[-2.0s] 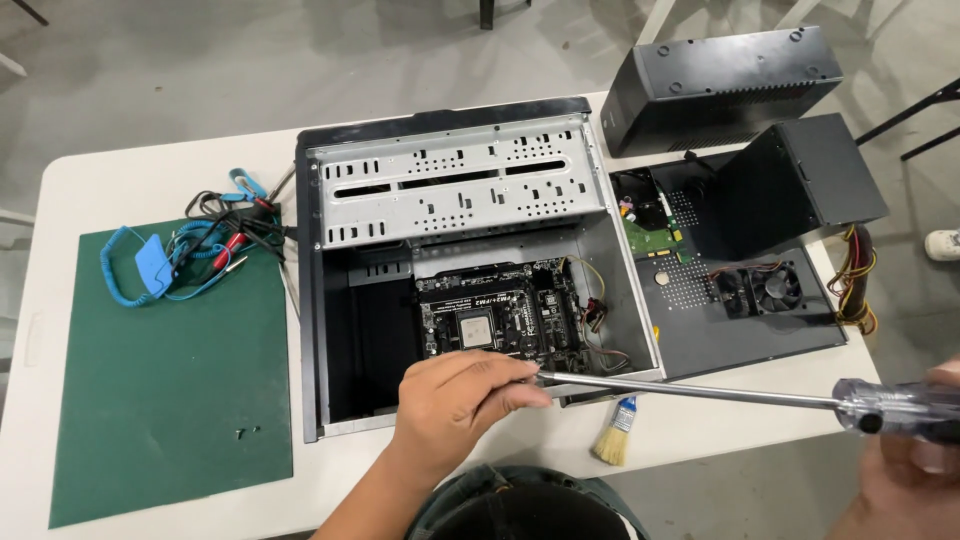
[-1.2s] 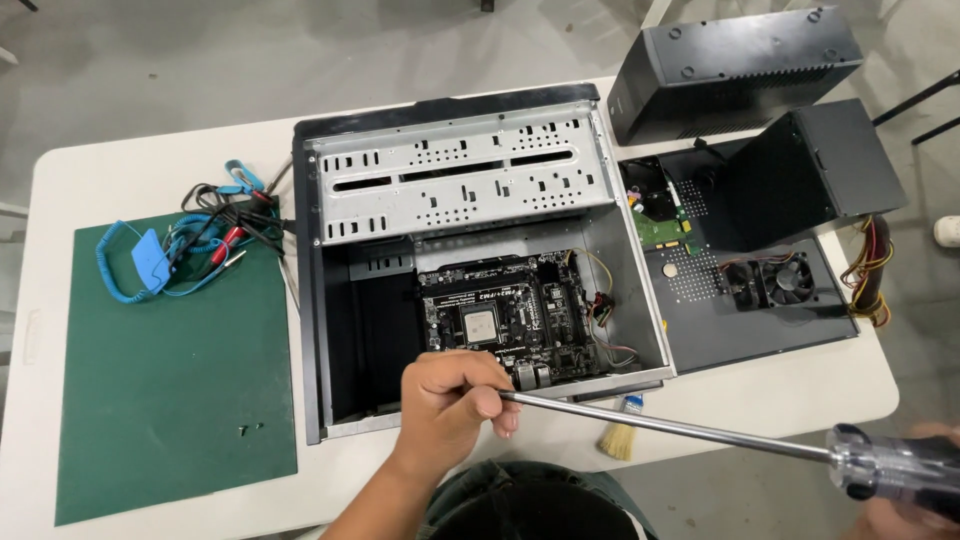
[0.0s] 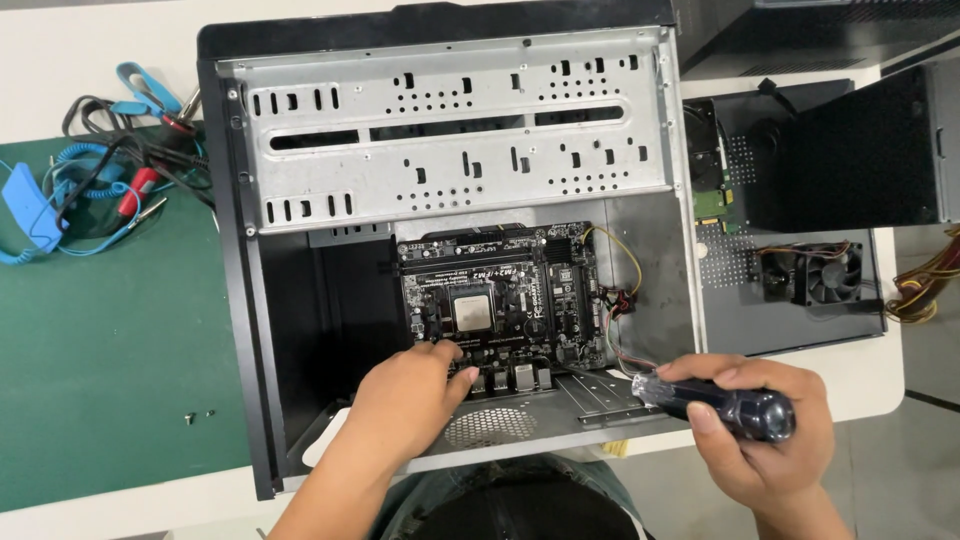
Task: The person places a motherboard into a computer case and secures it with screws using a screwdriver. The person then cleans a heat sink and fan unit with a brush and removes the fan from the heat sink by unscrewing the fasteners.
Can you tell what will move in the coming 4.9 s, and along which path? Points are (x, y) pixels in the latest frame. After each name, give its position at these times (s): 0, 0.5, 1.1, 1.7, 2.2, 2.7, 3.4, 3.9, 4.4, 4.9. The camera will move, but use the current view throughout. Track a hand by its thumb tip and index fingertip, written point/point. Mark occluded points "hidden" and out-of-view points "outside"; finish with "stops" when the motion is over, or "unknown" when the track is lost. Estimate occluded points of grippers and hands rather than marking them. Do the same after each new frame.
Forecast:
clear-handled screwdriver: (682, 397) (663, 400) (650, 391) (637, 382) (640, 384) (643, 398) (632, 409) (639, 412) (633, 411) (736, 305)
open computer case: (453, 243) (453, 243) (466, 253) (474, 250) (479, 250) (478, 270) (475, 276) (474, 279) (465, 275) (481, 271)
left hand: (471, 371)/(453, 359) (473, 372)/(453, 360) (265, 340)/(211, 300) (291, 366)/(244, 314) (296, 363)/(244, 311) (294, 372)/(245, 321) (294, 369)/(246, 319) (295, 369)/(248, 318) (298, 361)/(250, 315) outside/(368, 536)
right hand: (698, 409)/(725, 382) (651, 424)/(682, 378) (696, 420)/(682, 392) (643, 375)/(695, 347) (667, 412)/(659, 366) (664, 404)/(691, 373) (648, 436)/(647, 387) (658, 442)/(665, 400) (654, 441)/(659, 389) (838, 440)/(813, 387)

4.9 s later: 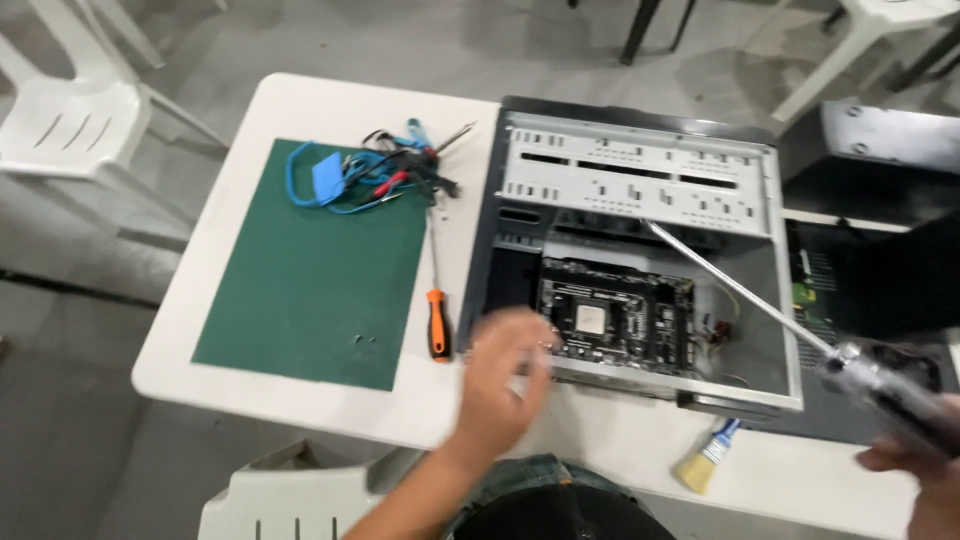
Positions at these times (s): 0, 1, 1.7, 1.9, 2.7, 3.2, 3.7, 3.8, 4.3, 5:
clear-handled screwdriver: (818, 345) (409, 322) (420, 306) (414, 295) (390, 410) stops
blue and yellow brush: (717, 447) (717, 447) (717, 447) (717, 447) (717, 447) (720, 429) (785, 343) (778, 361) (809, 371) outside
left hand: (542, 360)/(560, 344) (422, 338)/(403, 334) (432, 332)/(420, 340) (431, 349)/(429, 344) (434, 343)/(428, 345) (460, 337)/(426, 325) (651, 386)/(614, 361) (635, 376)/(611, 352) (626, 370)/(611, 348) (627, 367)/(606, 339)
right hand: (916, 466)/(890, 425) (621, 533)/(630, 518) outside/(528, 534) outside/(570, 526) (771, 536)/(716, 509) (731, 395)/(761, 428) (790, 377)/(791, 328) (791, 394)/(787, 347) (808, 402)/(834, 376) outside

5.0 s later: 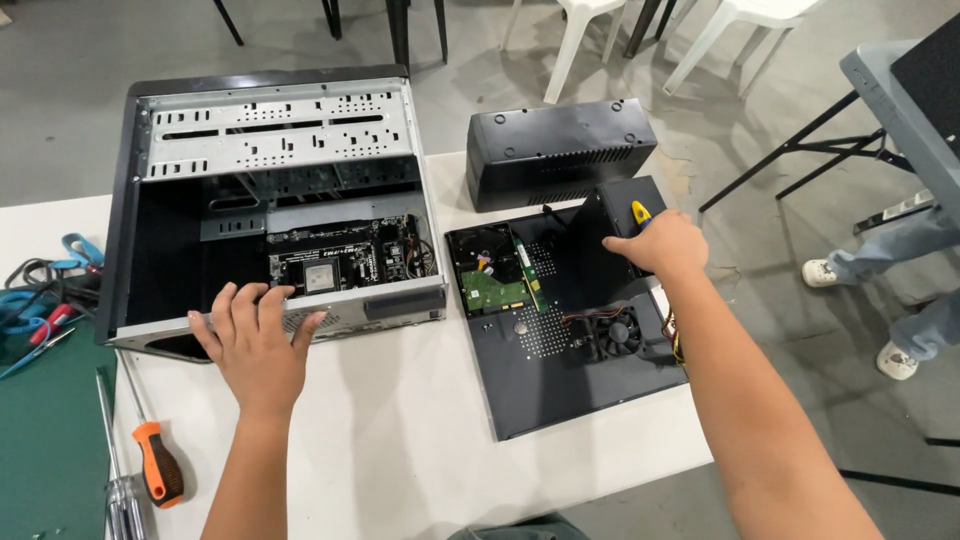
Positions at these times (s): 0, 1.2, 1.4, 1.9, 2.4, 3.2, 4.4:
blue and yellow brush: (642, 216) (623, 352) (476, 382) (358, 396) (337, 404) (348, 406) (441, 410)
heat sink and fan unit: (612, 333) (605, 361) (465, 387) (325, 421) (333, 417) (336, 414) (348, 406)
left hand: (320, 315)/(285, 294) (374, 484)/(380, 457) (408, 485)/(367, 418) (325, 463)/(302, 394) (332, 459)/(303, 387) (335, 454)/(310, 384) (341, 444)/(329, 377)
right hand: (598, 242)/(673, 226) (582, 371)/(631, 353) (446, 412)/(495, 376) (352, 365)/(342, 382) (312, 412)/(316, 412) (325, 416)/(327, 407) (393, 395)/(401, 390)

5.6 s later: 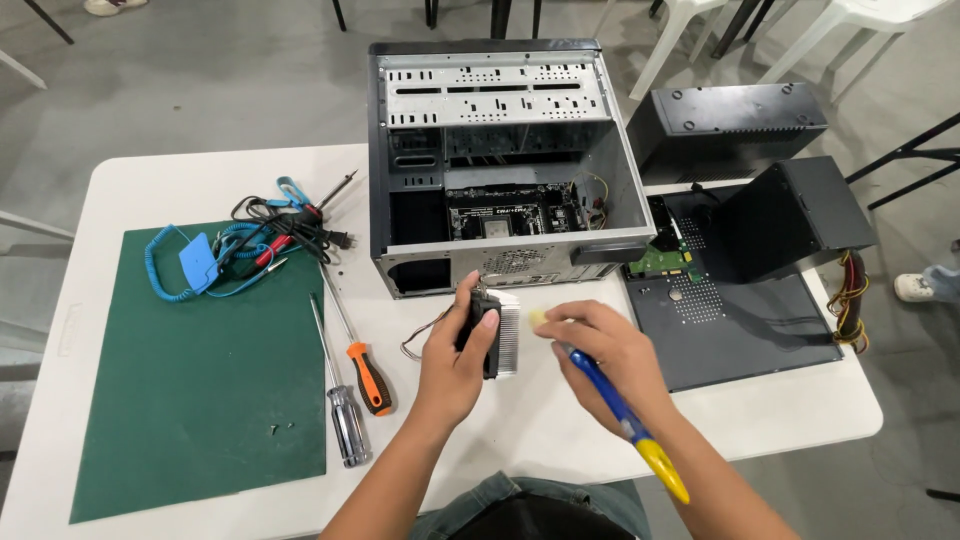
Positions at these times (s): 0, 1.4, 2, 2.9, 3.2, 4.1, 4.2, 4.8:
blue and yellow brush: (607, 397) (630, 415) (695, 357) (641, 452) (652, 460) (663, 479) (684, 465) (710, 454)
heat sink and fan unit: (492, 333) (491, 372) (496, 393) (483, 384) (495, 385) (496, 378) (495, 375) (521, 359)
left hand: (490, 318)/(478, 277) (458, 336)/(490, 307) (464, 352)/(506, 317) (436, 345)/(486, 310) (450, 347)/(498, 313) (454, 337)/(502, 306) (451, 336)/(500, 302) (481, 320)/(526, 285)
right hand: (551, 351)/(531, 342) (540, 371)/(534, 361) (544, 368)/(546, 360) (523, 395)/(527, 387) (534, 408)/(536, 404) (547, 407)/(538, 411) (549, 408)/(545, 407) (564, 413)/(565, 406)

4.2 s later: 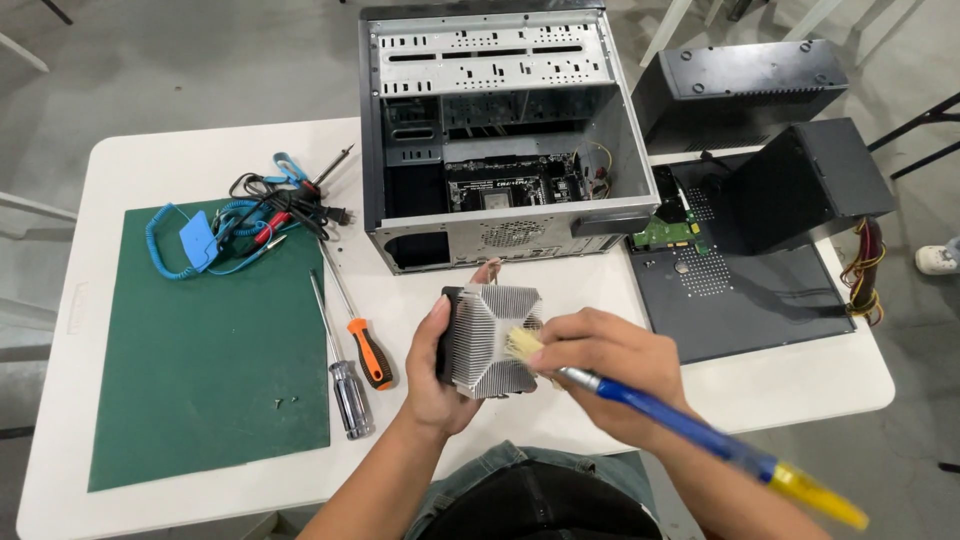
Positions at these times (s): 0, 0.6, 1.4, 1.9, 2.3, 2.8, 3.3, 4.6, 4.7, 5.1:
blue and yellow brush: (675, 423) (701, 410) (691, 352) (638, 327) (658, 416) (666, 426) (654, 422) (643, 416) (651, 399) (681, 353)
heat sink and fan unit: (490, 341) (515, 323) (491, 308) (452, 310) (462, 325) (482, 349) (481, 351) (470, 326) (470, 332) (490, 335)
left hand: (444, 301)/(495, 268) (473, 283)/(521, 249) (444, 271)/(494, 257) (407, 266)/(452, 279) (430, 284)/(487, 300) (465, 310)/(500, 292) (463, 311)/(497, 285) (455, 277)/(468, 282) (454, 280)/(468, 286) (513, 386)/(482, 289)
right hand: (539, 369)/(536, 368) (554, 373)/(553, 366) (519, 362)/(535, 337) (499, 353)/(505, 326) (516, 360)/(507, 347) (532, 365)/(528, 355) (542, 352)/(535, 342) (507, 377)/(526, 378) (506, 364)/(523, 358) (540, 303)/(553, 292)

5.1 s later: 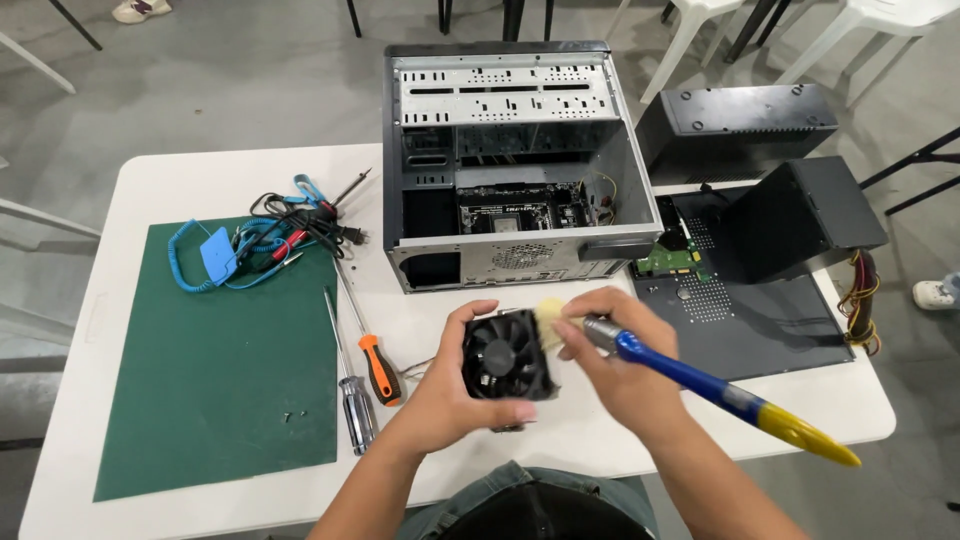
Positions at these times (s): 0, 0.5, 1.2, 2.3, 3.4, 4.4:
blue and yellow brush: (690, 380) (650, 384) (678, 362) (693, 390) (687, 337) (692, 352)
heat sink and fan unit: (506, 359) (517, 347) (529, 324) (515, 322) (573, 341) (606, 401)
left hand: (528, 408)/(497, 314) (531, 393)/(510, 308) (547, 356)/(523, 284) (531, 365)/(512, 289) (565, 409)/(531, 309) (553, 411)/(550, 403)
right hand: (555, 329)/(568, 318) (548, 336)/(545, 323) (568, 321)/(577, 315) (554, 367)/(555, 347) (623, 292)/(591, 287) (641, 317)/(613, 319)

